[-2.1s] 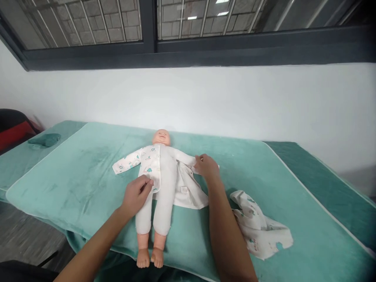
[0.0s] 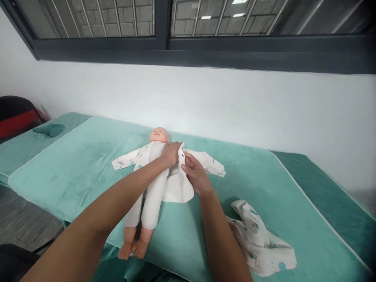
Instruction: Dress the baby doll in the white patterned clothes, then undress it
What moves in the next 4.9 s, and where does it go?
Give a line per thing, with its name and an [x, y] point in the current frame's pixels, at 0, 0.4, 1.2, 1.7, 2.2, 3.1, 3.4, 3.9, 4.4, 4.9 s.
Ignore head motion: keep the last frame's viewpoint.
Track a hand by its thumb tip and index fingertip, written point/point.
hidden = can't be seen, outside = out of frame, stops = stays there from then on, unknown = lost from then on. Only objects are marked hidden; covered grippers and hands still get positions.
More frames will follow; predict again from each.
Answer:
baby doll: [151, 180] [143, 180] stops
white patterned baby shirt: [172, 171] [163, 167] [154, 165] [154, 166] [152, 166] [158, 166] [148, 166] [146, 167] [147, 166] [152, 167]
left hand: [182, 154]/[183, 150] [163, 145]/[168, 145] [132, 184]/[133, 190] [119, 159]/[124, 153] [113, 155]/[116, 152] [113, 154]/[115, 154] [113, 154]/[115, 154] [113, 154]/[116, 153] stops
right hand: [182, 164]/[180, 152] [173, 170]/[172, 155] [160, 177]/[168, 187] [196, 174]/[202, 167] [194, 169]/[195, 161] [155, 204]/[152, 200] [147, 185]/[141, 180] [149, 191]/[148, 183] [151, 190]/[151, 196] [158, 143]/[161, 148]

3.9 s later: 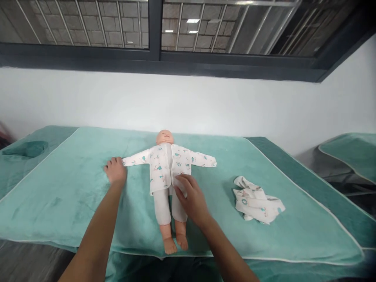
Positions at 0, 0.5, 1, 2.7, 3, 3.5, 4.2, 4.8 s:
white patterned baby shirt: [170, 165] [170, 165] [169, 165] hidden [178, 153] stops
white patterned baby pants: [257, 202] [257, 202] [257, 202] [250, 196] [239, 198] [169, 183] [160, 202] [167, 217]
right hand: [175, 187]/[172, 181] [177, 186]/[178, 191] [167, 144]/[169, 148] [255, 214]/[244, 197] [241, 192]/[232, 184] [187, 179]/[180, 169] [165, 188]/[162, 186] [181, 220]/[188, 202]

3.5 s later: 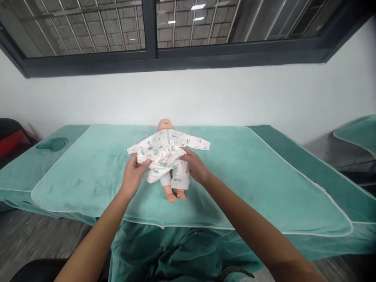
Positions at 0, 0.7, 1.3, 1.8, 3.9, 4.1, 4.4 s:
white patterned baby pants: [164, 163] [144, 169] [141, 174] [145, 178] [178, 196] [183, 191] [181, 182]
left hand: [151, 159]/[148, 156] [138, 146]/[138, 136] [138, 153]/[143, 153] [153, 165]/[152, 165] [180, 178]/[180, 178] [182, 170]/[182, 170] [178, 157]/[179, 157]
right hand: [179, 159]/[174, 153] [155, 158]/[153, 156] [157, 166]/[167, 162] [153, 140]/[157, 146] [188, 182]/[187, 178] [190, 174]/[188, 172] [189, 160]/[187, 161]

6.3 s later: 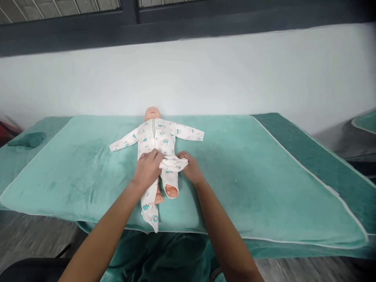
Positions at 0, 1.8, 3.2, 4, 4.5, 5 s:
white patterned baby pants: [162, 179] [155, 175] [154, 175] [158, 185] [158, 194] [159, 200]
right hand: [177, 163]/[180, 164] [158, 148]/[160, 147] [153, 164]/[149, 157] [156, 169]/[153, 171] [158, 174]/[154, 173] [158, 176]/[153, 177]

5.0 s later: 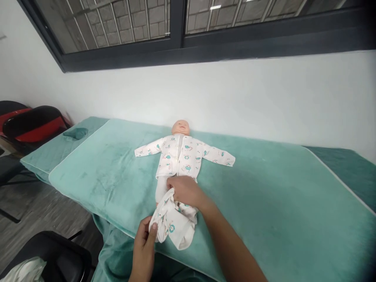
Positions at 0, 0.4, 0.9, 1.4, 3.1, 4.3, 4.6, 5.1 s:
white patterned baby shirt: [180, 156] [180, 156] [180, 156] [180, 156] [180, 156] [182, 151] [183, 152] [197, 159]
white patterned baby pants: [174, 219] [173, 218] [174, 214] [169, 206] [170, 198] stops
left hand: [157, 223]/[156, 219] [154, 212]/[156, 211] [165, 223]/[161, 206] [151, 190]/[153, 188] unknown
right hand: [176, 192]/[172, 191] [174, 193]/[170, 192] [177, 190]/[170, 191] [175, 187]/[168, 188] [177, 183]/[169, 180] [177, 174]/[180, 169] [183, 170]/[182, 170] [229, 183]/[231, 184]

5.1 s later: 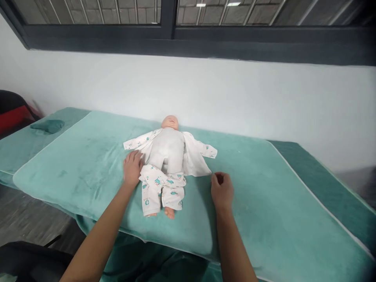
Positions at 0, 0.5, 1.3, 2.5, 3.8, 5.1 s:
white patterned baby pants: [162, 189] [162, 189] [162, 189] [167, 187] [161, 186] [164, 181]
left hand: [141, 161]/[143, 155] [152, 142]/[152, 140] [145, 152]/[151, 151] [147, 175]/[148, 176] [146, 178]/[143, 175] [152, 156]/[151, 154]
right hand: [213, 173]/[214, 174] [182, 141]/[181, 135] [176, 146]/[178, 152] [186, 161]/[189, 161] [177, 174]/[181, 172] [182, 152]/[182, 155]

